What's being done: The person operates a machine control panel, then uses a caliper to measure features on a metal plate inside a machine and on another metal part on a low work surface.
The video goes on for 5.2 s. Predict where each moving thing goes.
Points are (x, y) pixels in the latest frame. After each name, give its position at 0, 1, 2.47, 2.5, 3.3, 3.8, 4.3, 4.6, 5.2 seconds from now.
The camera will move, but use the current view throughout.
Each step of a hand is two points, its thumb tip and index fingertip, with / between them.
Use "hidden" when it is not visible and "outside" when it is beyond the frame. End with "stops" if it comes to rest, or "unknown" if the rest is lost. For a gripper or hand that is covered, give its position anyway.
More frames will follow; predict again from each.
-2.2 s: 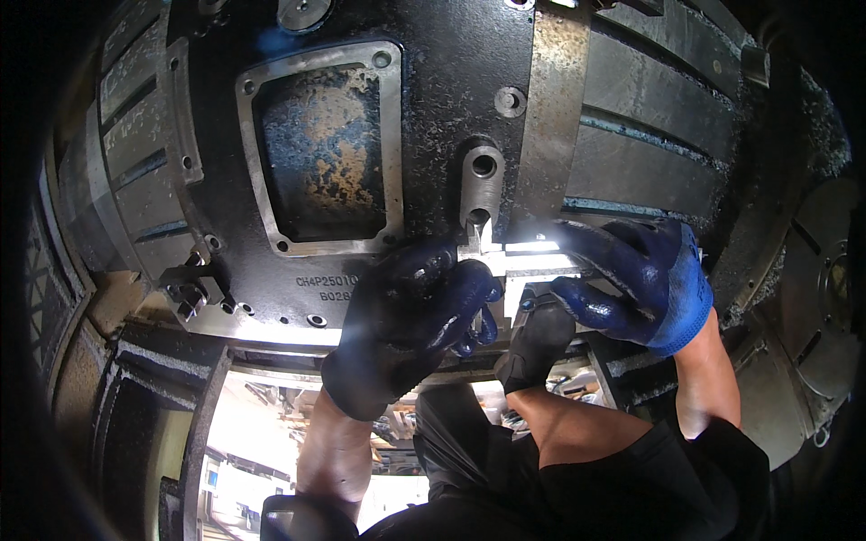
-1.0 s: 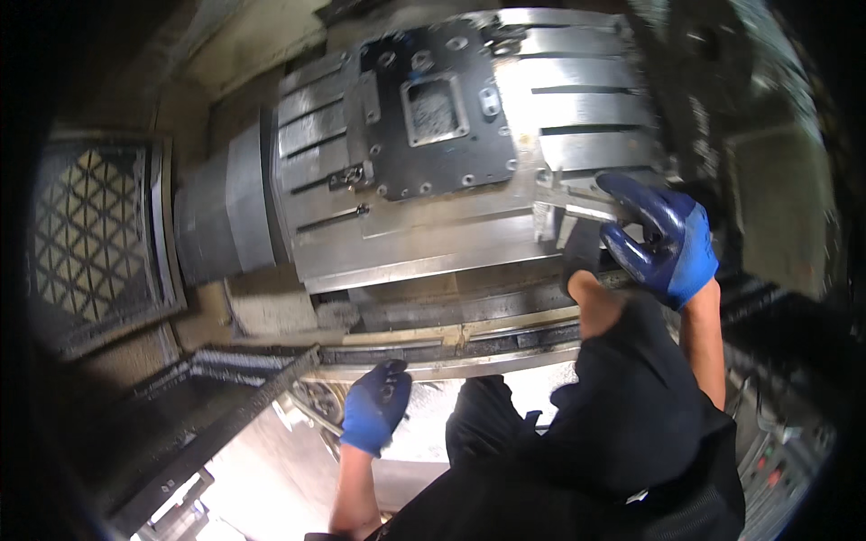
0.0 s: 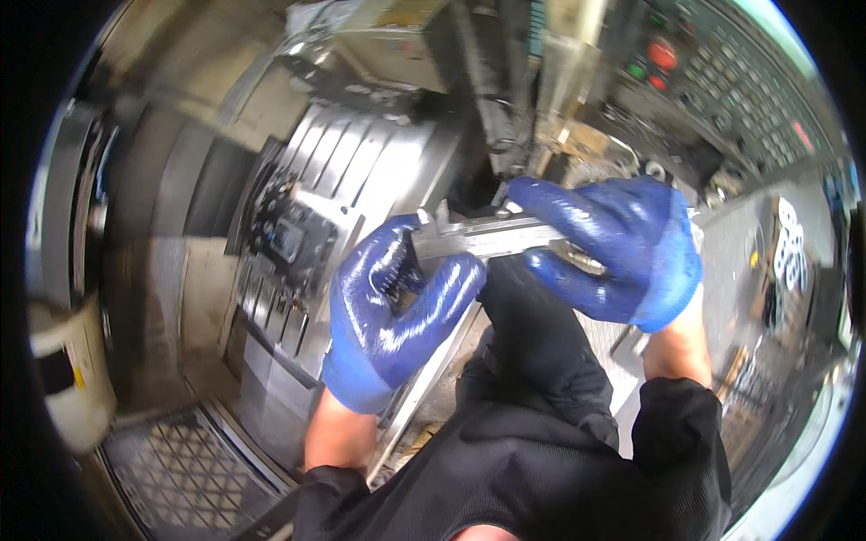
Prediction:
silver vernier caliper: (511, 235) (799, 372) (671, 395) (670, 395) (692, 397) (674, 409) (637, 382) (641, 375) (648, 363)
left hand: (456, 260)/(454, 236) (800, 344)/(806, 327) (673, 360)/(675, 363) (671, 358)/(672, 361) (685, 380)/(677, 379) (692, 368)/(687, 359) (653, 310)/(652, 304) (645, 310)/(653, 300) (650, 301)/(657, 296)
right hand: (541, 254)/(529, 191) (786, 383)/(814, 359) (665, 405)/(674, 403) (665, 406)/(672, 405) (689, 408)/(695, 394) (672, 417)/(674, 414) (636, 382)/(629, 385) (638, 372)/(637, 375) (647, 362)/(645, 363)

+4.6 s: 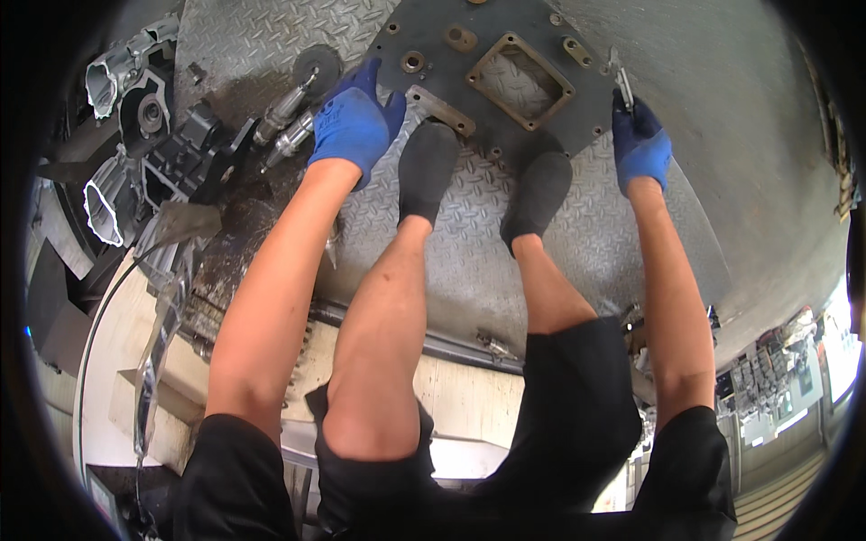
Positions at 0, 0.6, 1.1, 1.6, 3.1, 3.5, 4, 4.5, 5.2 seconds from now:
silver vernier caliper: (625, 92) (596, 41) (606, 29) (611, 55) (572, 90) stops
left hand: (399, 92)/(372, 57) (390, 45)/(376, 17) (384, 42)/(374, 26) (423, 41)/(406, 27) (547, 72)/(538, 79) stops
right hand: (614, 105)/(620, 99) (594, 49)/(595, 44) (593, 38)/(589, 47) (611, 72)/(618, 59) (577, 115)/(587, 87) (576, 116)/(584, 84) stops

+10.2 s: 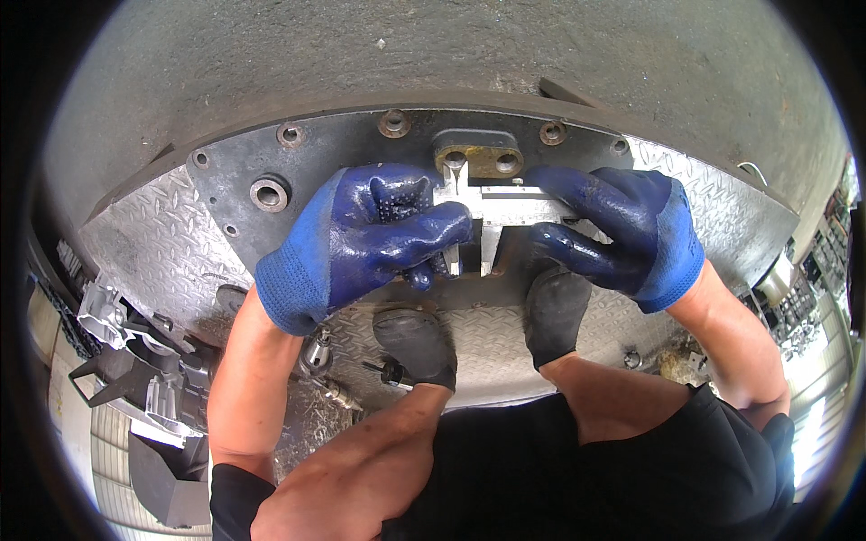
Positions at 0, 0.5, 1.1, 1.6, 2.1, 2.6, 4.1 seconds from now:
silver vernier caliper: (529, 207) (530, 207) (529, 208) (530, 208) (530, 209) (529, 208) (546, 329)
left hand: (464, 217)/(464, 221) (464, 219)/(461, 226) (461, 220)/(459, 225) (461, 222)/(460, 225) (464, 219)/(458, 228) (461, 220)/(459, 225) (506, 387)/(506, 368)
right hand: (552, 238)/(543, 176) (550, 239)/(541, 176) (564, 235)/(548, 178) (563, 237)/(546, 179) (563, 234)/(543, 179) (559, 236)/(547, 180) (537, 348)/(528, 297)

